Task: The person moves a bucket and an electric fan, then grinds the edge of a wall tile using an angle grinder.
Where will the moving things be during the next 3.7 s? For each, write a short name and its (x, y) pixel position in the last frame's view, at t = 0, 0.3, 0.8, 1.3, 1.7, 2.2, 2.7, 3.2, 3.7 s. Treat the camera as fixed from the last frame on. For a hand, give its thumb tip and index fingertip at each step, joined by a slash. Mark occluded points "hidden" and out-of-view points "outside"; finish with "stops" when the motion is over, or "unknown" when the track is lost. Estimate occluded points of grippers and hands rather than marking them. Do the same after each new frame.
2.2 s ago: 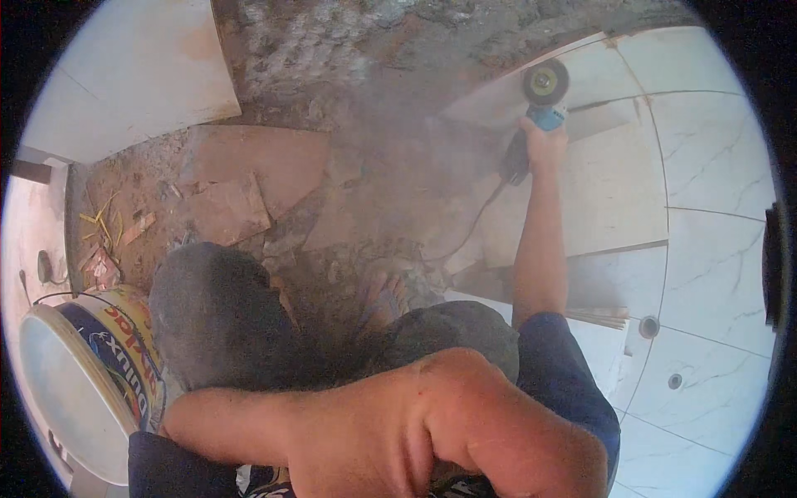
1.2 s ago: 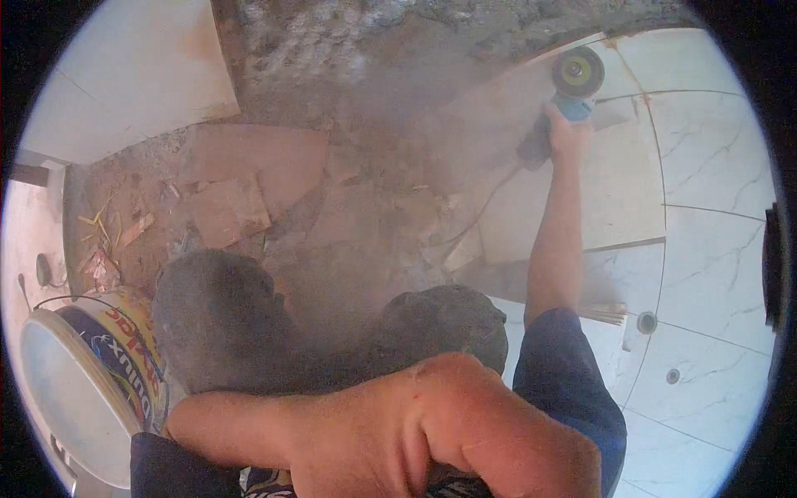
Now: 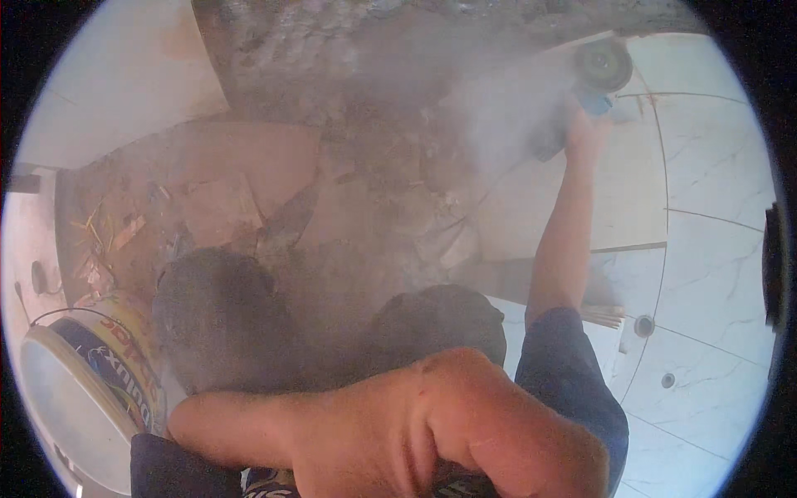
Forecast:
blue and black angle grinder: (587, 102) (572, 105) (610, 96) (590, 99) (564, 105) (542, 109) (520, 116) (503, 122) (494, 124)
right hand: (564, 97)/(580, 93) (551, 99)/(569, 95) (584, 87)/(597, 89) (565, 91)/(582, 90) (541, 100)/(561, 98) (520, 104)/(545, 103) (496, 117)/(525, 110) (479, 121)/(513, 113) (469, 123)/(503, 117)

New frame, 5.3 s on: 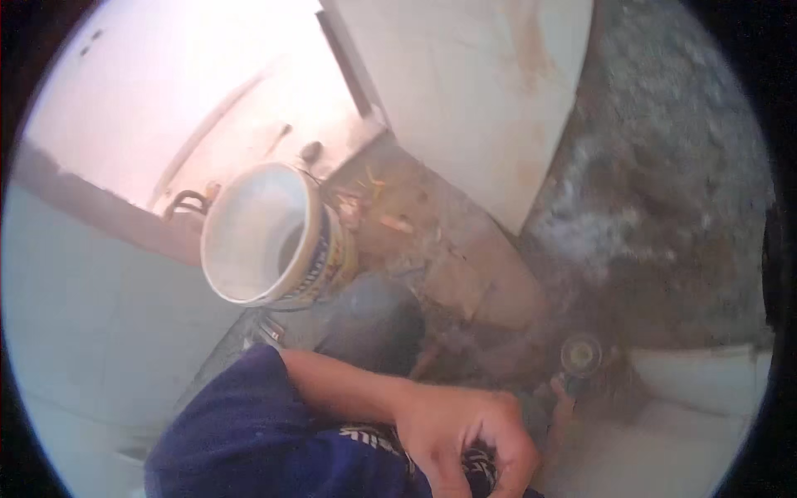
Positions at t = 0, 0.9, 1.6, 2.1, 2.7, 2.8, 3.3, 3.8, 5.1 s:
blue and black angle grinder: (574, 378) hidden (536, 447) outside outside outside outside stops
left hand: outside (482, 338)/(488, 333) (525, 204)/(539, 196) (337, 214)/(354, 208) (352, 220)/(367, 212) (349, 224)/(365, 218) (349, 187)/(358, 183) (262, 245)/(278, 258) outside
right hand: (549, 372)/(564, 368) (512, 289)/(526, 282) (511, 434)/(524, 439) outside (428, 459)/(431, 463) (419, 461)/(421, 464) (376, 493)/(376, 493) outside (140, 485)/(141, 478)

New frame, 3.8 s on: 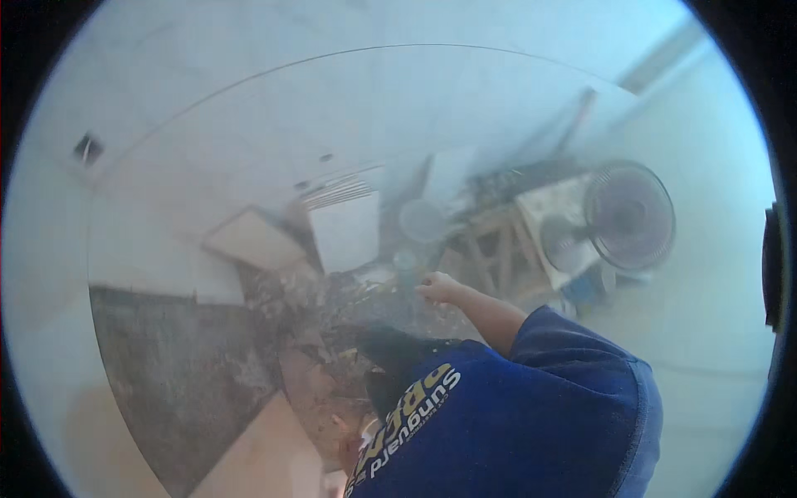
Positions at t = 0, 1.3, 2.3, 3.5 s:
left hand: (358, 438)/(357, 433) (409, 341)/(405, 339) (482, 435)/(478, 428) (652, 245)/(651, 245)
right hand: (417, 288)/(423, 286) (569, 303)/(565, 310) (514, 290)/(514, 292) (530, 290)/(532, 292)

